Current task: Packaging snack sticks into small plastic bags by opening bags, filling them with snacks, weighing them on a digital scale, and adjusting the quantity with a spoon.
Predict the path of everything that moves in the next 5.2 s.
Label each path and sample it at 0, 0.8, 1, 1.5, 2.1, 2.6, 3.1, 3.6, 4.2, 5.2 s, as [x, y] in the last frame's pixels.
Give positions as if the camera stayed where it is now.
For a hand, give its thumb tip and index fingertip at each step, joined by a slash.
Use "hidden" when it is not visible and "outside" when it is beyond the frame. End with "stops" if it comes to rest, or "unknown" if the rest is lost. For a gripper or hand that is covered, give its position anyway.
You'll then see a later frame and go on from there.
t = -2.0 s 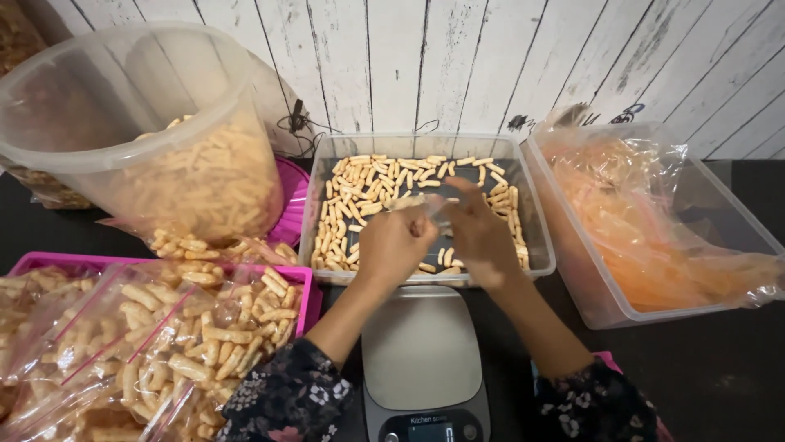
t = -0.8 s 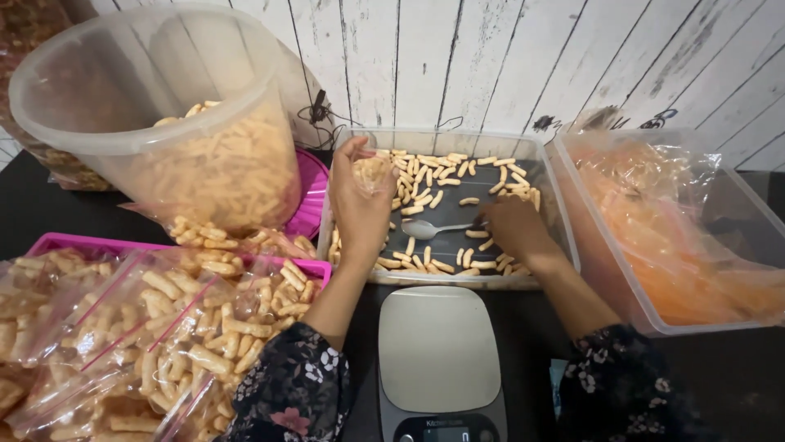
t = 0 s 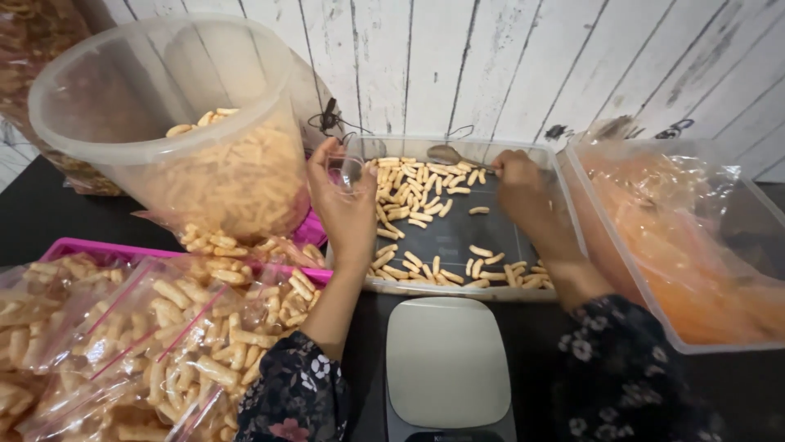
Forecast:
small clear zip bag: [347, 172] [397, 206] [402, 211] [405, 216] [415, 215] [412, 216] [415, 218] [415, 215] [397, 203] [437, 228]
metal spoon: [469, 162] [454, 248] [455, 245] [485, 220] [508, 182] [490, 234] [505, 205] [503, 190] [472, 246] [488, 216]
left hand: [377, 173]/[335, 142] [414, 212]/[409, 177] [418, 226]/[415, 190] [411, 230]/[410, 190] [436, 235]/[426, 188] [428, 234]/[419, 183] [434, 236]/[418, 179] [446, 227]/[422, 173] [420, 209]/[395, 156] [459, 243]/[440, 180]
right hand: [499, 166]/[497, 170] [479, 237]/[473, 237] [488, 209]/[475, 216] [536, 184]/[520, 191] [560, 166]/[545, 165] [511, 208]/[502, 208] [559, 178]/[552, 172] [563, 168]/[535, 169] [497, 218]/[485, 218] [489, 205]/[491, 198]

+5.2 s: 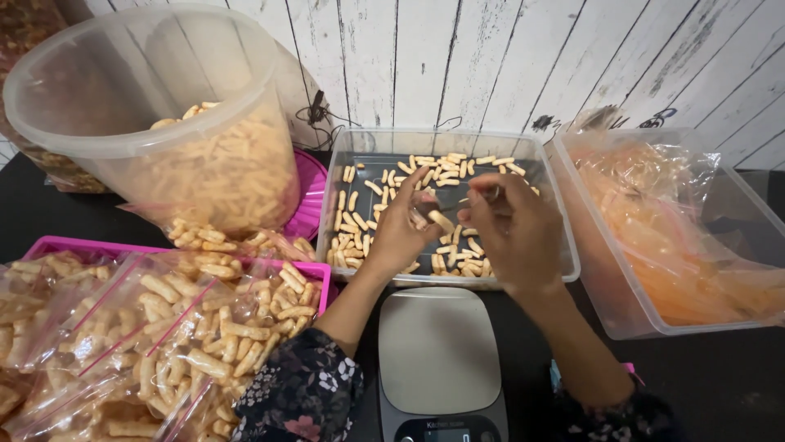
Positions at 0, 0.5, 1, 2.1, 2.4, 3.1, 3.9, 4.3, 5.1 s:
small clear zip bag: [424, 219] [418, 227] [423, 219] [428, 232] [467, 253] [449, 363] [452, 363] [457, 364] [154, 263]
metal spoon: [469, 200] [524, 186] [497, 229] [499, 217] [479, 245] stops
left hand: [446, 232]/[427, 171] [428, 204]/[420, 158] [446, 237]/[424, 169] [425, 211]/[432, 161] [474, 228]/[493, 188] [423, 321]/[436, 295] [431, 320]/[442, 291] [446, 311]/[448, 305] [120, 239]/[88, 204]
right hand: [474, 193]/[476, 186] [572, 161]/[561, 155] [529, 196]/[522, 194] [545, 193]/[543, 180] [521, 198]/[509, 192] [473, 314]/[469, 294] [480, 304]/[478, 286] [448, 315]/[449, 305] [511, 214]/[507, 210]

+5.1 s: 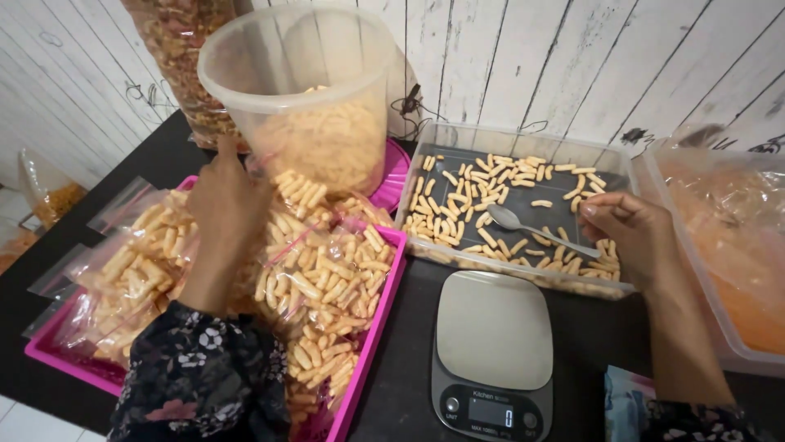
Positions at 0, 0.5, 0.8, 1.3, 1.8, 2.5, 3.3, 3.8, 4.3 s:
small clear zip bag: hidden hidden hidden outside outside [549, 197] [516, 199] [519, 203] [527, 203]
left hand: [257, 175]/[241, 145] [280, 179]/[284, 163] [457, 189]/[461, 175] [472, 210]/[476, 202] [481, 217]/[488, 208] [537, 207]/[527, 195] [529, 213]/[524, 212] [514, 212]/[502, 221] [523, 216]/[517, 211]
right hand: [587, 210]/[583, 206] [590, 213]/[589, 212] [599, 213]/[601, 207] [766, 268]/[775, 248] outside [572, 199]/[576, 189] [519, 224]/[526, 201] [529, 230]/[525, 228] [547, 229]/[533, 217]

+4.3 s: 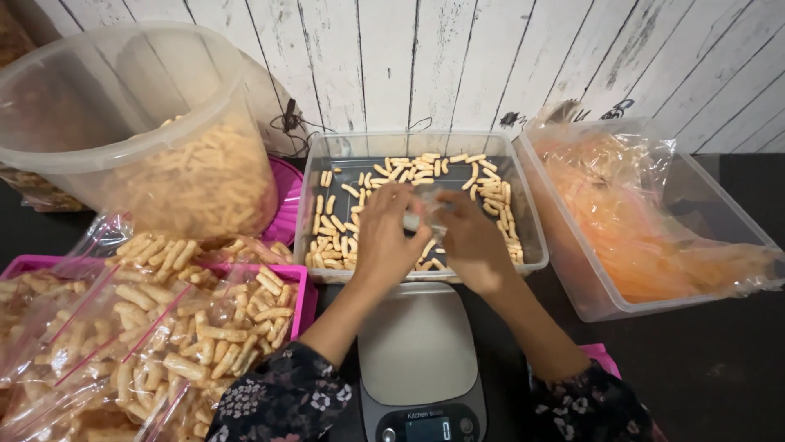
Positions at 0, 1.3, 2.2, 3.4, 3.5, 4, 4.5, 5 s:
metal spoon: hidden [451, 217] [464, 230] [477, 177] [478, 191] [453, 239] [472, 198] [453, 185]
small clear zip bag: [424, 211] [405, 213] [387, 231] [384, 203] [376, 198] [383, 202] [388, 208] [396, 217]
left hand: [422, 226]/[415, 222] [407, 220]/[409, 196] [384, 252]/[384, 230] [401, 215]/[385, 185] [395, 209]/[376, 179] [398, 220]/[381, 182] [399, 226]/[390, 193] [419, 234]/[405, 193]
right hand: [449, 232]/[434, 222] [479, 208]/[477, 199] [483, 201]/[474, 204] [528, 165]/[517, 164] [524, 180]/[512, 178] [477, 214]/[466, 215] [523, 177]/[512, 171] [503, 164]/[474, 170]

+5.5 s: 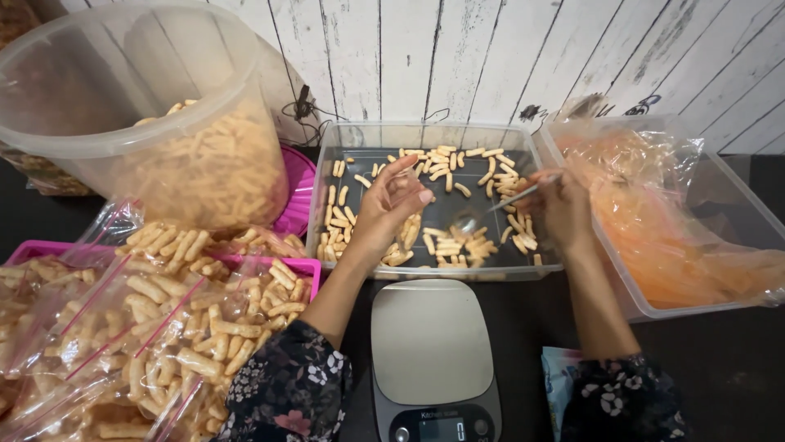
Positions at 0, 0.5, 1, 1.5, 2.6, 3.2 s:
metal spoon: [500, 204] [486, 228] [491, 189] [517, 166] [508, 182] [526, 170]
left hand: [430, 198]/[413, 155] [425, 223]/[416, 173] [432, 231]/[422, 179] [440, 205]/[422, 162] [430, 229]/[426, 176] [422, 191]/[415, 157]
right hand: [548, 176]/[538, 176] [524, 193]/[515, 187] [557, 162]/[549, 152] [586, 157]/[570, 152] [571, 158]/[562, 146] [592, 143]/[580, 137]

